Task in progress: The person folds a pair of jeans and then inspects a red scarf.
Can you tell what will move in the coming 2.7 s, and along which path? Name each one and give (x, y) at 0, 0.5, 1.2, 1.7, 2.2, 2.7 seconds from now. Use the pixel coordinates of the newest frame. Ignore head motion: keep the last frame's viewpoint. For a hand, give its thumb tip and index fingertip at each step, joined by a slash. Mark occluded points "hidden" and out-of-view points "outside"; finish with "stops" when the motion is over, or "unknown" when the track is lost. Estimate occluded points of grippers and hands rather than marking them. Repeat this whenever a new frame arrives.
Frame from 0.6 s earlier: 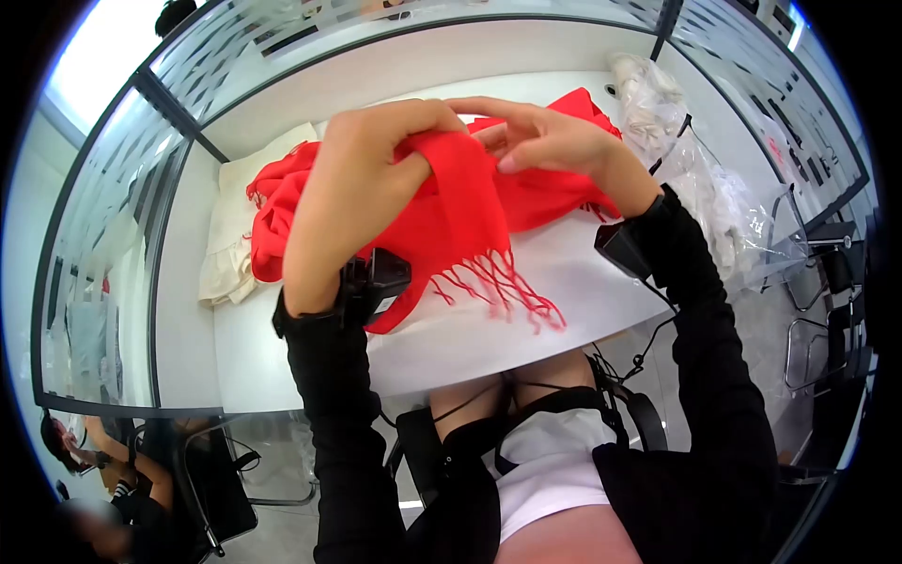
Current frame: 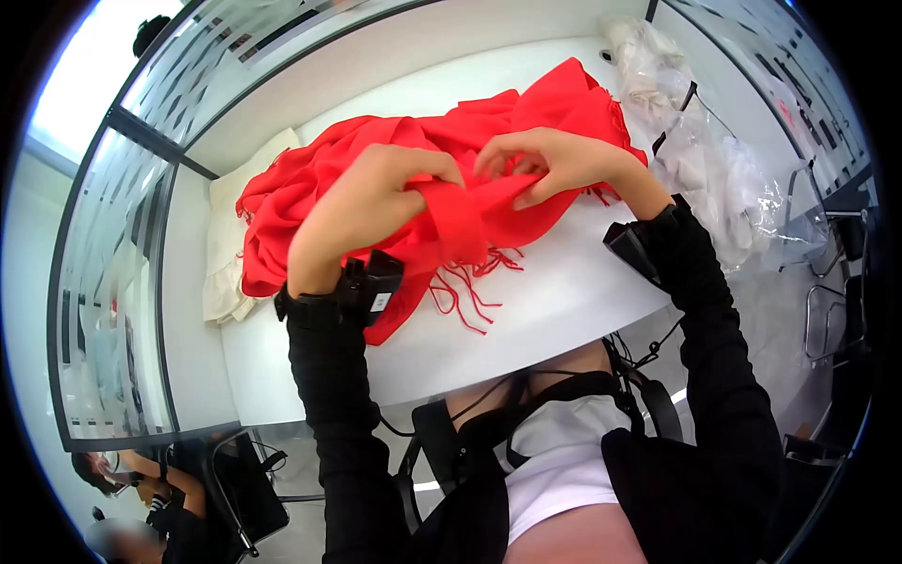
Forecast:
red fringed scarf: (437, 183) (425, 180) (418, 180) (420, 181) (441, 183) (436, 177)
left hand: (412, 198)/(444, 185) (342, 171)/(370, 155) (232, 165)/(241, 150) (493, 185)/(505, 178) (454, 164)/(469, 148) (474, 224)/(497, 208)
right hand: (522, 200)/(486, 173) (549, 156)/(540, 146) (539, 142)/(536, 146) (537, 153)/(535, 161) (529, 172)/(517, 152) (524, 187)/(518, 180)

